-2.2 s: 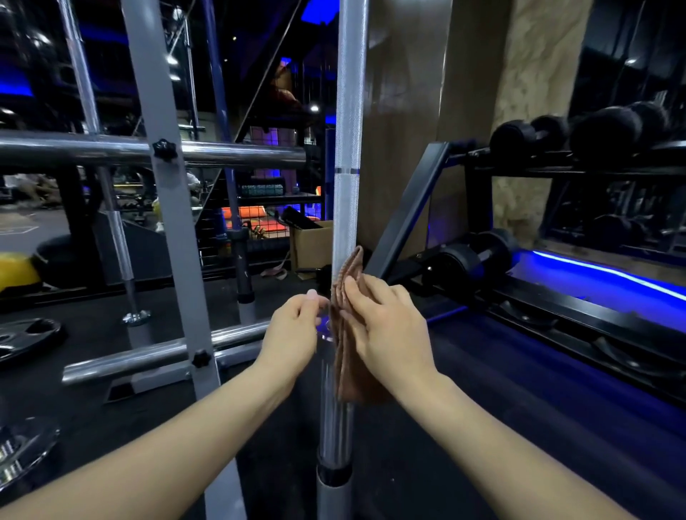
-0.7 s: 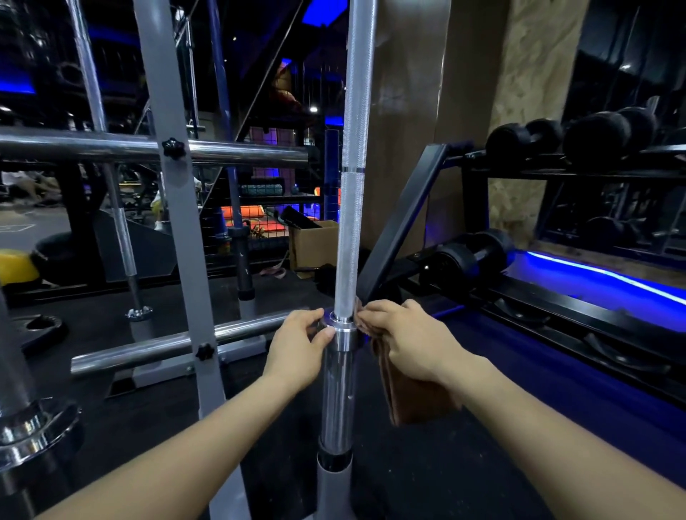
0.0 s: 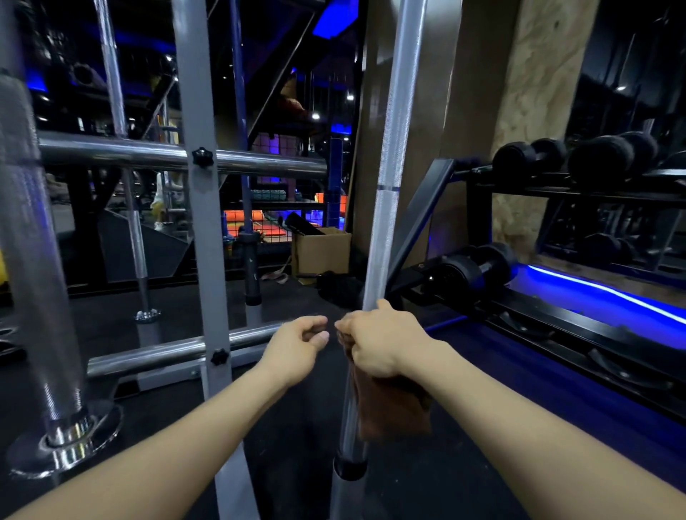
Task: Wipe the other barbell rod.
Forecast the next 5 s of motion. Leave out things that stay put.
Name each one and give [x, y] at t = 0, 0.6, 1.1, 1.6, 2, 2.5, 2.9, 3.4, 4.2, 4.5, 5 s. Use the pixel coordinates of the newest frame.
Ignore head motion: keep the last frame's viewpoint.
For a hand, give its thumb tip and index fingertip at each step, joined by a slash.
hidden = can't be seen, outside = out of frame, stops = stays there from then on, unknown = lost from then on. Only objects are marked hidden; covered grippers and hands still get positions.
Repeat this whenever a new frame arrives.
brown cleaning cloth: [388, 391] [436, 409] [396, 406] [378, 410] [389, 394] [380, 435] [381, 439] [361, 422] [365, 426] [358, 445] [360, 439]
left hand: [324, 332]/[325, 316] [352, 334]/[350, 323] [353, 343]/[343, 317] [353, 351]/[342, 322] [348, 355]/[340, 324] [343, 410]/[345, 392] [349, 401]/[354, 384] [344, 399]/[345, 375] [345, 400]/[349, 376] [342, 405]/[344, 380] [338, 402]/[348, 382]
right hand: [353, 344]/[343, 345] [415, 353]/[369, 333] [402, 357]/[393, 333] [387, 367]/[388, 351] [401, 351]/[395, 337] [385, 410]/[403, 376] [393, 408]/[408, 382] [377, 393]/[387, 357] [375, 390]/[389, 358] [367, 411]/[381, 377] [372, 394]/[382, 368]

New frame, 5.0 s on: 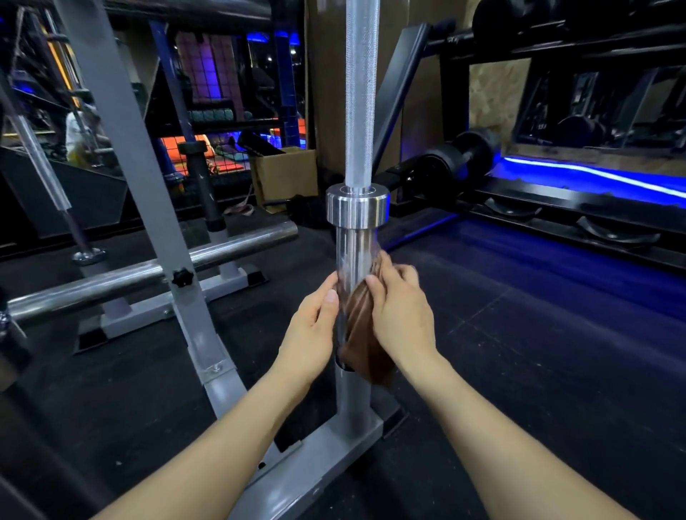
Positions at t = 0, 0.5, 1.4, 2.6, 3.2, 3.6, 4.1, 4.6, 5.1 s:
brown cleaning cloth: [363, 324] [361, 325] [352, 333] [347, 317] [343, 349] [346, 317] [385, 401] [429, 365] [469, 397]
left hand: [333, 286]/[341, 265] [332, 289]/[336, 266] [332, 295]/[338, 276] [320, 285]/[342, 281] [323, 299]/[343, 297] [322, 301]/[345, 312] [346, 342]/[345, 336] [428, 368]/[412, 361] [418, 351]/[432, 353]
right hand: [372, 273]/[379, 247] [368, 284]/[379, 253] [364, 287]/[379, 255] [349, 291]/[382, 250] [346, 324]/[375, 281] [345, 293]/[382, 250] [370, 366]/[381, 354] [443, 340]/[439, 331] [527, 385]/[508, 361]

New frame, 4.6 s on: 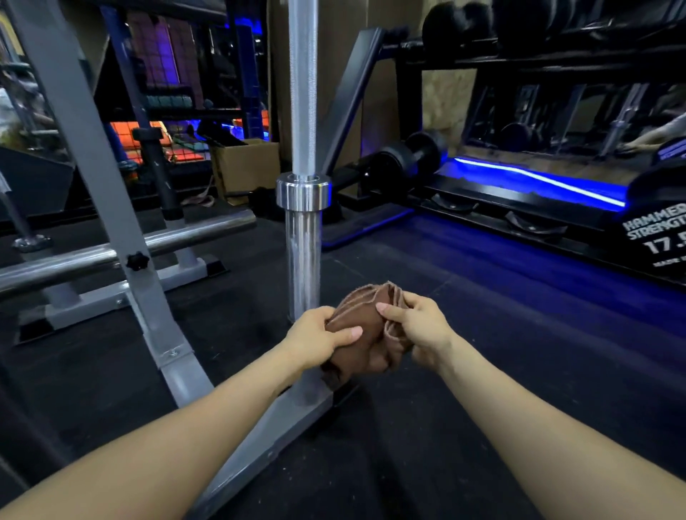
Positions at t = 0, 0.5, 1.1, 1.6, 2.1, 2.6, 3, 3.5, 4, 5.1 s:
brown cleaning cloth: [364, 330] [398, 356] [385, 364] [390, 342] [408, 356] [362, 346] [281, 252] [304, 234] [305, 252] [303, 257]
left hand: [363, 332]/[352, 328] [356, 319]/[367, 319] [388, 306]/[397, 327] [376, 313]/[384, 327] [353, 352]/[377, 342] [350, 341]/[337, 302] [253, 236]/[234, 207] [320, 220]/[267, 189] [321, 225]/[290, 226] [326, 247]/[299, 246]
right hand: [377, 308]/[373, 301] [444, 344]/[431, 327] [405, 341]/[377, 287] [409, 328]/[400, 350] [448, 354]/[440, 336] [372, 336]/[372, 318] [297, 244]/[315, 230] [349, 223]/[341, 206] [327, 230]/[314, 223] [325, 239]/[309, 226]

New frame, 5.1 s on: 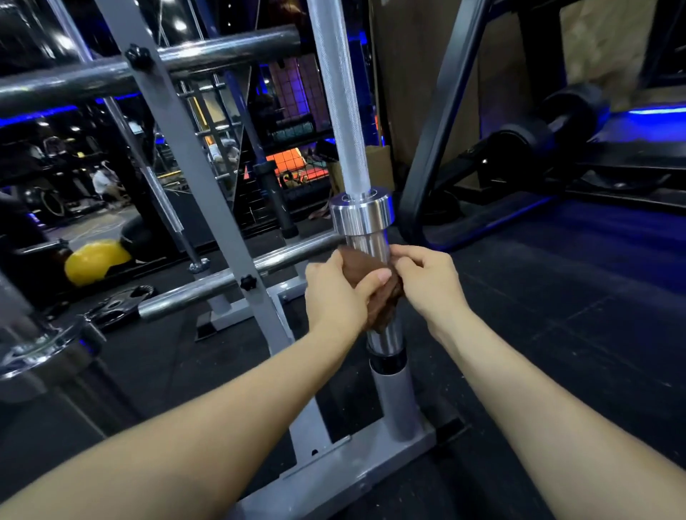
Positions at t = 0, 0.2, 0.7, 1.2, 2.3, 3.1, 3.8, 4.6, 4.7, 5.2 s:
brown cleaning cloth: [370, 284] [379, 325] [372, 292] [379, 326] [381, 347] [375, 318] [380, 369] [357, 329] [370, 324] [437, 370]
left hand: [393, 272]/[369, 270] [401, 310]/[373, 307] [395, 282]/[366, 279] [408, 319]/[374, 307] [403, 337]/[371, 327] [375, 311]/[362, 288] [380, 359]/[371, 330] [363, 324]/[348, 297] [372, 316]/[357, 290] [445, 361]/[433, 332]
right hand: [398, 260]/[380, 246] [383, 255]/[380, 246] [393, 262]/[387, 255] [390, 258]/[375, 270] [391, 269]/[383, 292] [390, 258]/[388, 285] [388, 271]/[384, 291] [398, 277]/[400, 301] [397, 280]/[391, 305] [430, 288]/[421, 306]

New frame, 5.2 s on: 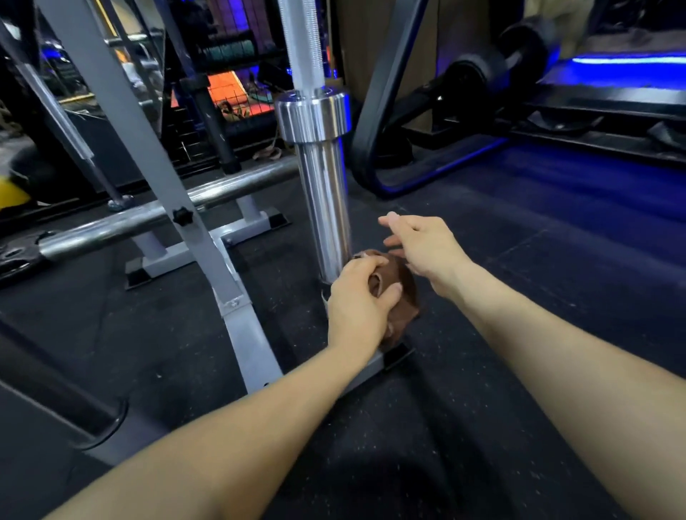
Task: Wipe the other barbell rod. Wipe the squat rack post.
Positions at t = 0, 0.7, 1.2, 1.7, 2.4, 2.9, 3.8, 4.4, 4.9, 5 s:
brown cleaning cloth: [390, 294] [418, 184] [446, 48] [458, 133] [391, 176] [372, 201] [372, 268] [428, 239] outside outside
left hand: [398, 285]/[387, 258] [423, 182]/[416, 150] [450, 51]/[427, 24] [452, 122]/[406, 125] [376, 163]/[347, 175] [355, 190]/[349, 197] [363, 265]/[346, 267] [411, 236]/[399, 240] outside outside
right hand: [386, 211]/[376, 231] [461, 95]/[458, 153] outside/[474, 24] [456, 56]/[441, 93] [366, 155]/[351, 175] [325, 196]/[313, 209] [347, 222]/[349, 242] [384, 170]/[385, 193] outside outside

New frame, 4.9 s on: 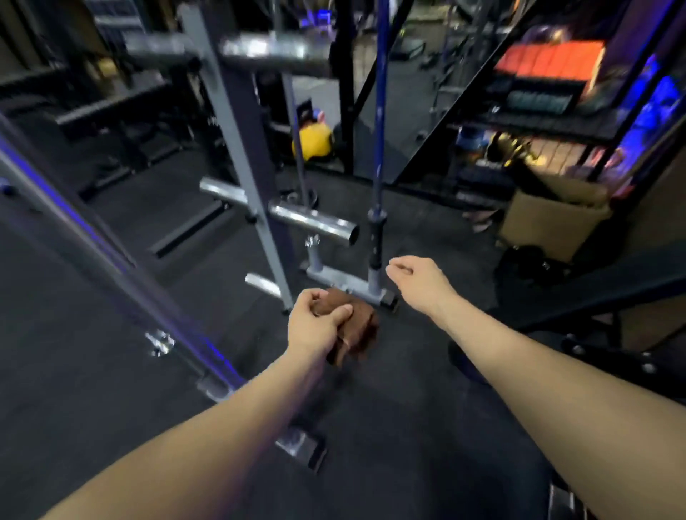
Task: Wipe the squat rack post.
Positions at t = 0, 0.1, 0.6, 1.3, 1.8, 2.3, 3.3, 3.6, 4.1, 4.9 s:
brown cleaning cloth: [349, 324] [379, 266] outside outside outside outside outside outside outside outside
left hand: [351, 307]/[334, 299] [380, 245]/[362, 235] outside outside outside outside outside outside outside outside
right hand: [390, 265]/[393, 273] [418, 198]/[414, 202] outside outside outside outside unknown

